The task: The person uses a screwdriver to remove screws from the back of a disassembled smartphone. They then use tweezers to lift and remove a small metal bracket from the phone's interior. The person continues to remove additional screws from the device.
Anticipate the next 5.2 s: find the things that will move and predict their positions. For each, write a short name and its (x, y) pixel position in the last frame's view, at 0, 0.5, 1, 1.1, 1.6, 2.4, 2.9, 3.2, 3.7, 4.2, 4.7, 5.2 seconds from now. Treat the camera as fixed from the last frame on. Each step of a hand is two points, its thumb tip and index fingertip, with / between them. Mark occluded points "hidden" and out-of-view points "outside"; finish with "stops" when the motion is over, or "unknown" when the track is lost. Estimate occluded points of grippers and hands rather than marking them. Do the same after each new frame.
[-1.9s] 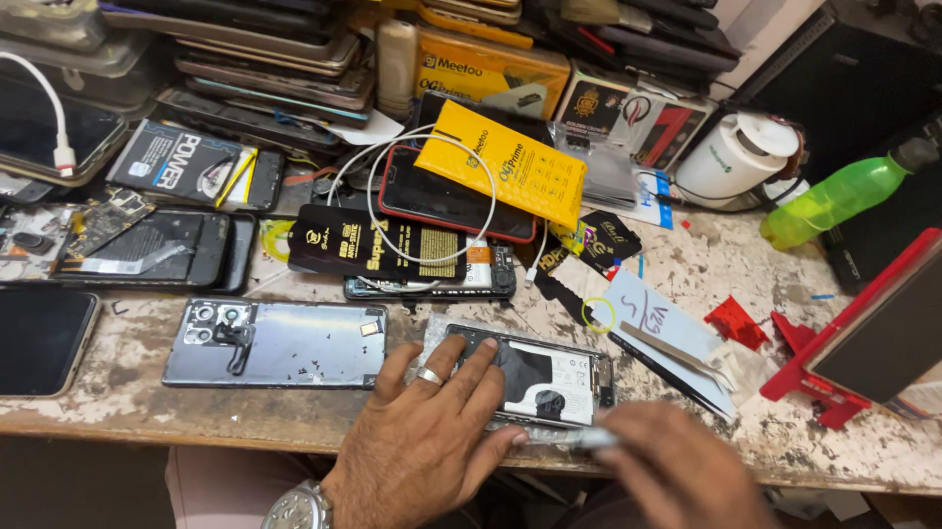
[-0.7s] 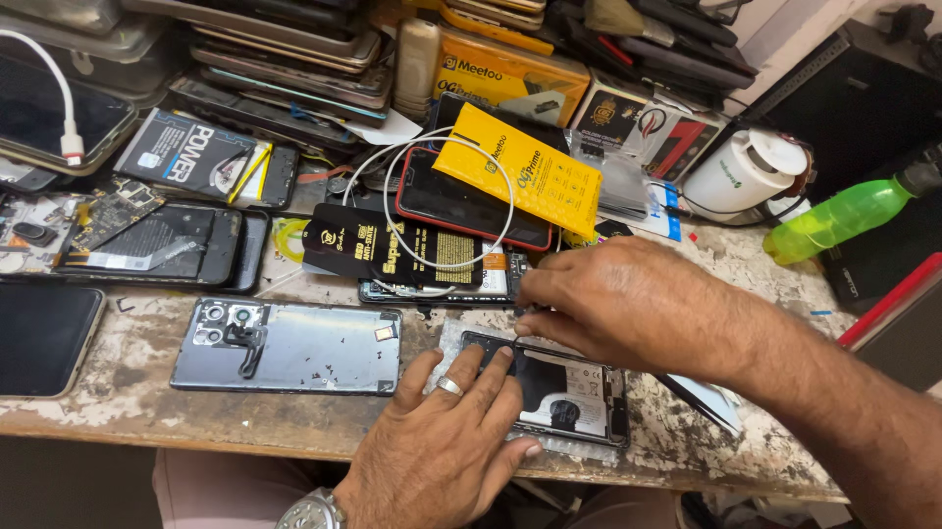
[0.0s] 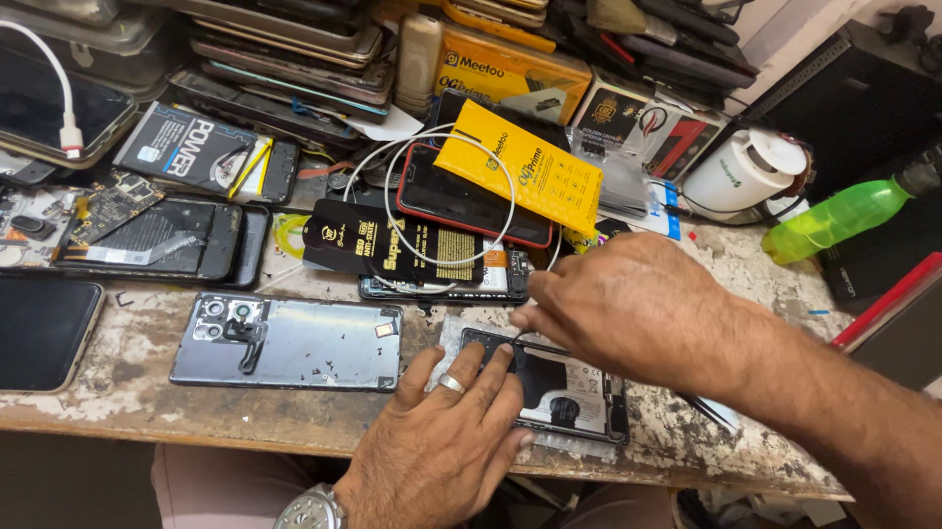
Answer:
silver precision screwdriver: (527, 325) (533, 321) (567, 300) (537, 289) (396, 329) (542, 373) (547, 383) (546, 395) (581, 376) (512, 400) (553, 357) (582, 365)
left hand: (523, 437)/(504, 385) (521, 435)/(503, 383) (525, 435)/(508, 381) (522, 438)/(508, 381) (521, 504)/(508, 468) (445, 395)/(463, 369) (455, 395)/(462, 381) (462, 394)/(471, 382) (486, 446)/(475, 402) (490, 495)/(474, 447) (450, 470)/(451, 437) (454, 461)/(472, 412)
right hand: (535, 324)/(576, 312) (531, 331)/(558, 307) (541, 317)/(555, 291) (529, 304)/(531, 278) (398, 345)/(394, 316) (559, 382)/(548, 355) (562, 392)/(553, 362) (562, 419)/(563, 392) (601, 398)/(598, 367) (533, 422)/(516, 390) (573, 374)/(567, 349) (598, 380)/(598, 357)

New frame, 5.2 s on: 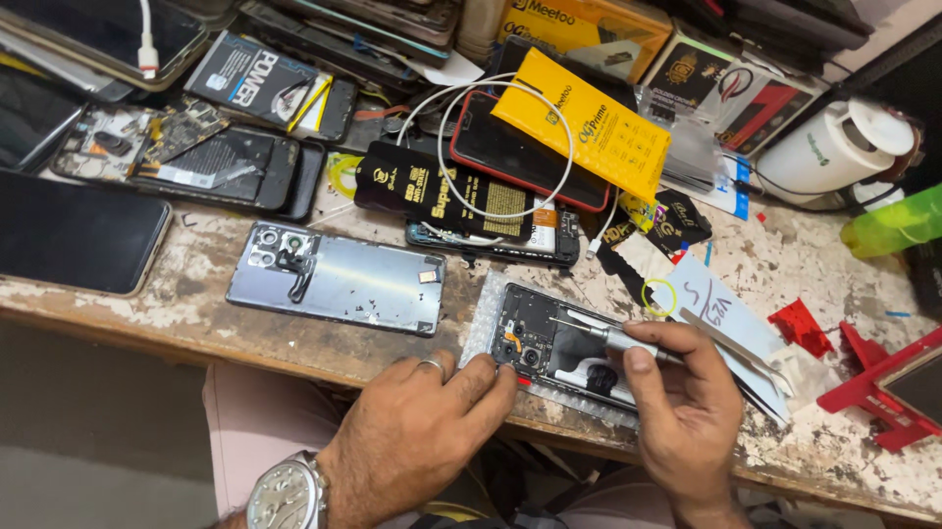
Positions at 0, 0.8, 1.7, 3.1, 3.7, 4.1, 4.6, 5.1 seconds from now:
silver precision screwdriver: (621, 339) (579, 361) (561, 352) (522, 350) (519, 354) (513, 357) (504, 357) (518, 349)
right hand: (637, 356)/(639, 333) (591, 369)/(587, 346) (571, 356)/(568, 338) (542, 374)/(528, 334) (535, 375)/(562, 345) (548, 368)/(588, 354) (493, 376)/(525, 344) (528, 397)/(503, 357)

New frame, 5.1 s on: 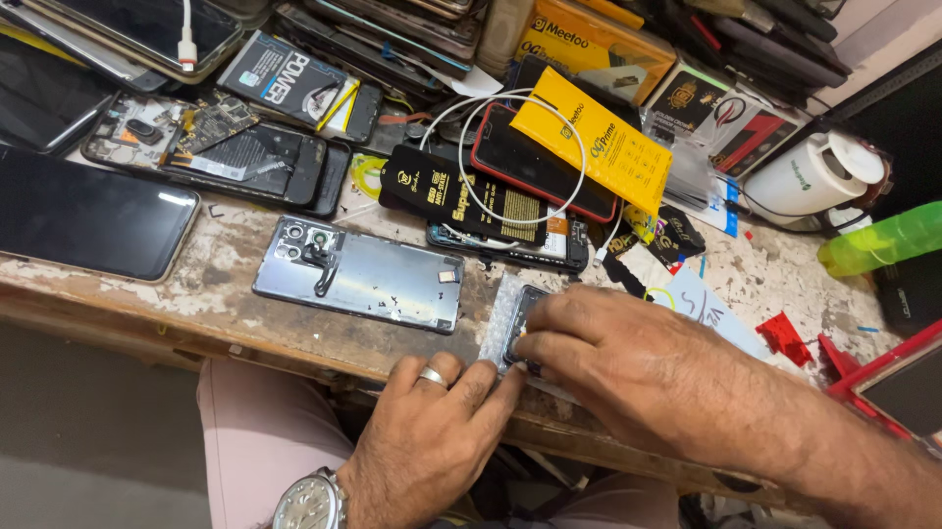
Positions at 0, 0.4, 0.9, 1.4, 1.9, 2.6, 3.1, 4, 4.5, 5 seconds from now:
silver precision screwdriver: (546, 339) (555, 335) (457, 283) (444, 276) (609, 356) (634, 387) (636, 395) (767, 411) (767, 393) (746, 360)
opened smartphone with exposed battery: (524, 316) (524, 316) (524, 316) (524, 316) (524, 316) (524, 316) (524, 316) (631, 366) (603, 354) (593, 354)
clear bubble wrap sheet: (497, 319) (497, 319) (497, 319) (497, 319) (497, 319) (497, 319) (497, 319) (526, 305) (506, 331) (505, 327)
left hand: (493, 418)/(510, 366) (498, 414)/(513, 365) (493, 436)/(508, 394) (493, 441)/(496, 412) (525, 364)/(540, 337) (542, 368)/(551, 368) (535, 375)/(556, 372) (633, 424)/(653, 354) (658, 437)/(670, 361) (657, 426)/(667, 360)
right hand: (553, 385)/(531, 347) (570, 361)/(558, 330) (460, 305)/(453, 279) (448, 295)/(440, 270) (624, 367)/(623, 344) (646, 402)/(661, 378) (650, 415)/(665, 395) (775, 422)/(789, 408) (761, 402)/(777, 385) (744, 374)/(754, 357)

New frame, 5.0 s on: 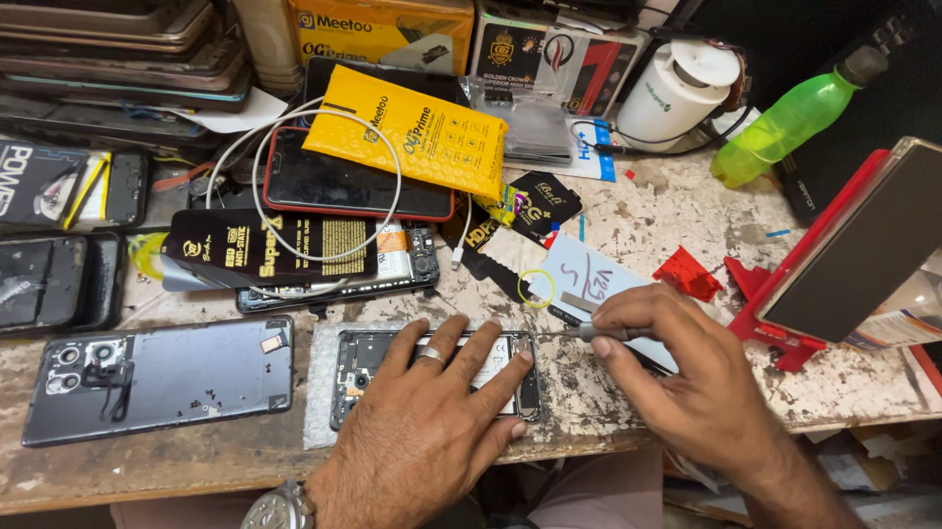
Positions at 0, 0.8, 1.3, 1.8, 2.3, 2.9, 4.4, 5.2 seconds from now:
silver precision screwdriver: (598, 332) (543, 332) (542, 320) (522, 322) (532, 319) (528, 325) (584, 419) (314, 332)
opened smartphone with exposed battery: (436, 379) (436, 379) (436, 379) (436, 379) (436, 379) (436, 379) (412, 372) (371, 383)
clear bubble wrap sheet: (319, 386) (319, 386) (319, 386) (319, 386) (319, 386) (319, 386) (310, 344) (243, 465)
left hand: (520, 434)/(519, 357) (515, 432)/(514, 358) (512, 429)/(512, 356) (516, 426)/(514, 355) (516, 427)/(514, 353) (517, 432)/(515, 353) (481, 430)/(478, 348) outside
right hand: (599, 348)/(604, 327) (558, 361)/(559, 333) (563, 325)/(582, 303) (545, 333)/(519, 309) (550, 326)/(548, 298) (545, 342)/(518, 300) (582, 469)/(537, 410) (326, 358)/(316, 309)

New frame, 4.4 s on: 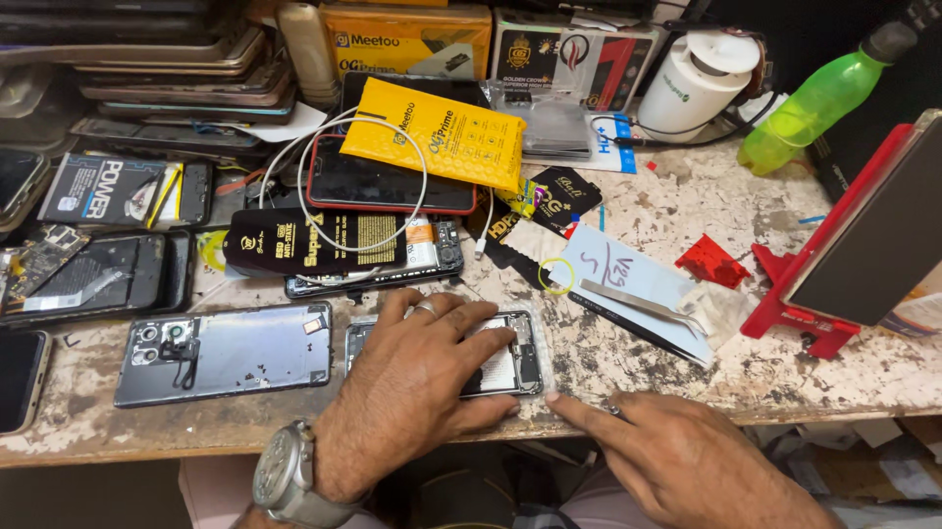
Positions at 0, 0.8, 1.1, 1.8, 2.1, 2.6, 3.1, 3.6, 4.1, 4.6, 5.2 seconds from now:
silver precision screwdriver: (612, 408) (356, 311) (287, 343) (304, 313) (316, 309) (301, 308) (277, 313) (253, 356) (272, 393) (305, 389) (635, 377)
clear bubble wrap sheet: (353, 326) (340, 371) stops
left hand: (507, 410)/(505, 334) (428, 490)/(361, 507) (417, 499)/(344, 513) (240, 434)/(212, 384) (258, 412)/(214, 350) (267, 418)/(224, 354) (260, 424)/(213, 358) (229, 377)/(239, 346) (253, 376)/(282, 363) (271, 378)/(303, 361) (490, 431)/(497, 387)
right hand: (611, 458)/(566, 399) (366, 334)/(358, 290) (292, 362)/(276, 326) (316, 333)/(302, 292) (323, 330)/(309, 294) (307, 329)/(296, 292) (278, 332)/(266, 299) (299, 381)/(265, 360) (315, 414)/(288, 412) (339, 410)/(312, 393) (640, 400)/(659, 357)

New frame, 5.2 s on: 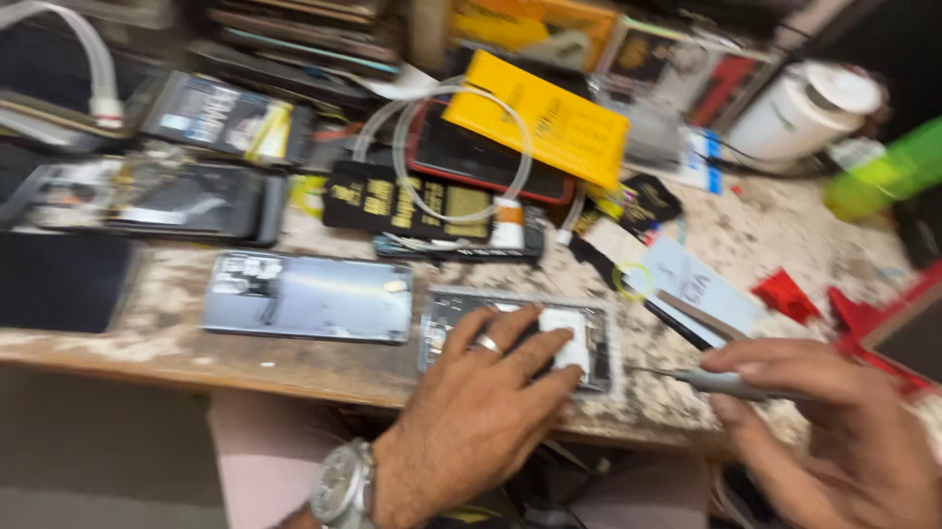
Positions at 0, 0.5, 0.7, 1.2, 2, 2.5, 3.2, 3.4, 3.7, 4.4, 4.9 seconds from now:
silver precision screwdriver: (715, 382) (654, 393) (646, 389) (631, 386) (627, 381) (620, 376) (622, 383) (620, 381) (613, 375) (442, 276) (333, 280)
right hand: (714, 405)/(749, 365) (668, 429)/(669, 390) (658, 423)/(661, 387) (655, 428)/(642, 387) (633, 407)/(645, 362) (647, 403)/(688, 393) (628, 398)/(668, 377) (631, 398)/(669, 377) (631, 399)/(659, 374) (447, 299)/(442, 264) (336, 296)/(336, 267)

